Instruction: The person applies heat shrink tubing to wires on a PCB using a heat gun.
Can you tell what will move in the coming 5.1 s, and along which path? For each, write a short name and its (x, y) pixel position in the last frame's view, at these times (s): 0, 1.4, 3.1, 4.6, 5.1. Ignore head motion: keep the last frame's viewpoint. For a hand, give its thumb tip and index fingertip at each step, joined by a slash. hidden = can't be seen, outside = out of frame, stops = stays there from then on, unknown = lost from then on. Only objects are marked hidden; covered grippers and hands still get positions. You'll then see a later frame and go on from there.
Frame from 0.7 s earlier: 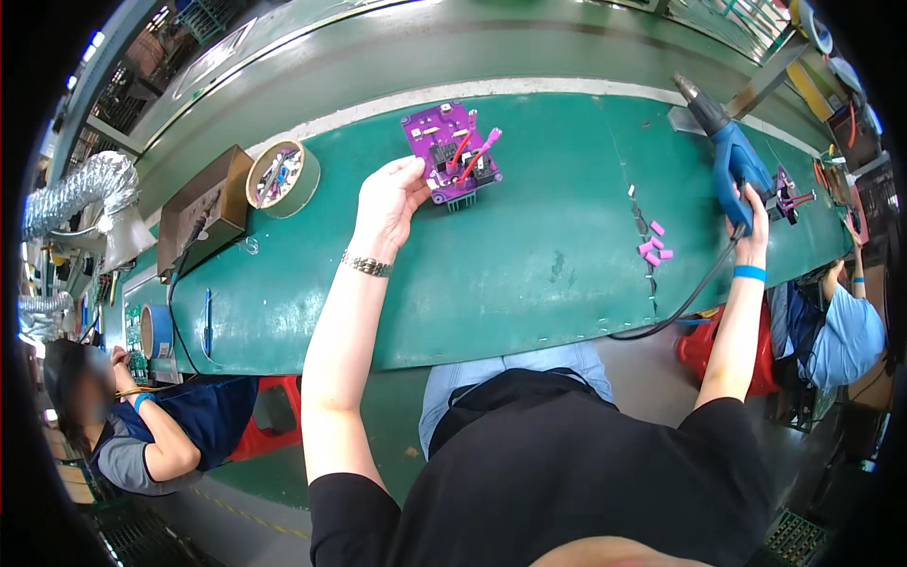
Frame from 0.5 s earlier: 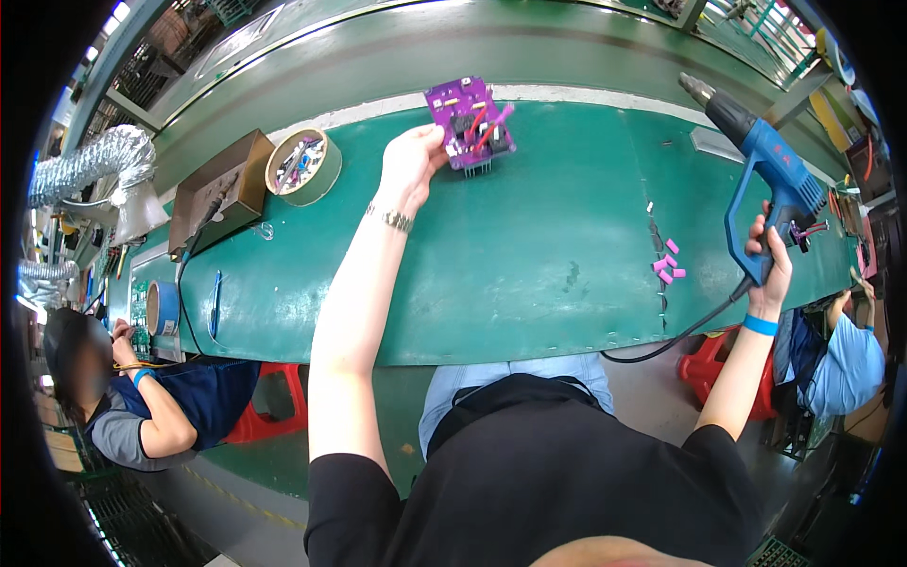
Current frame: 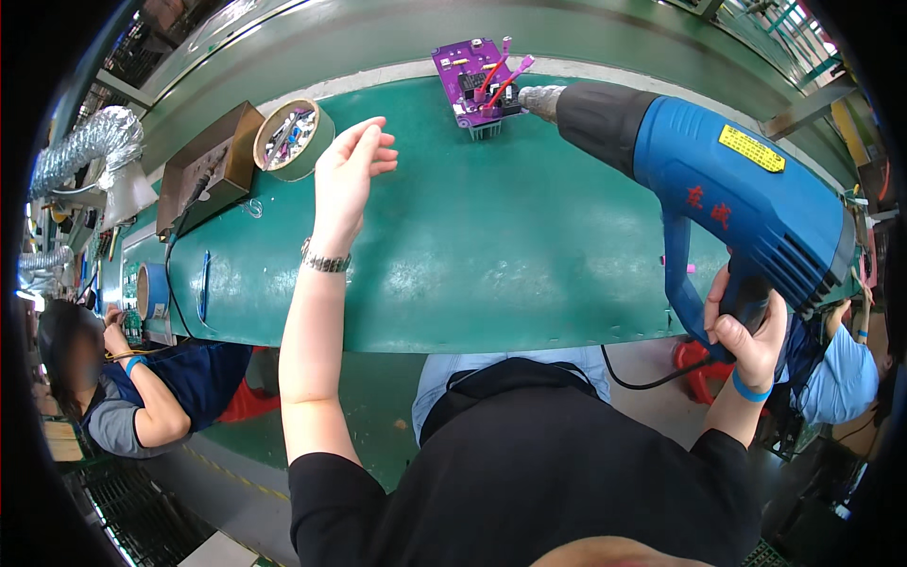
blue heat gun: (709, 184) (684, 199) (674, 204) (673, 220) (799, 167)
left hand: (378, 129)/(385, 122) (343, 147)/(358, 137) (342, 149)/(358, 141) (341, 150)/(353, 142) (335, 152)/(351, 143)
right hand: (724, 323)/(722, 272) (679, 340)/(690, 284) (670, 337)/(680, 287) (661, 349)/(672, 295) (789, 243)/(780, 208)

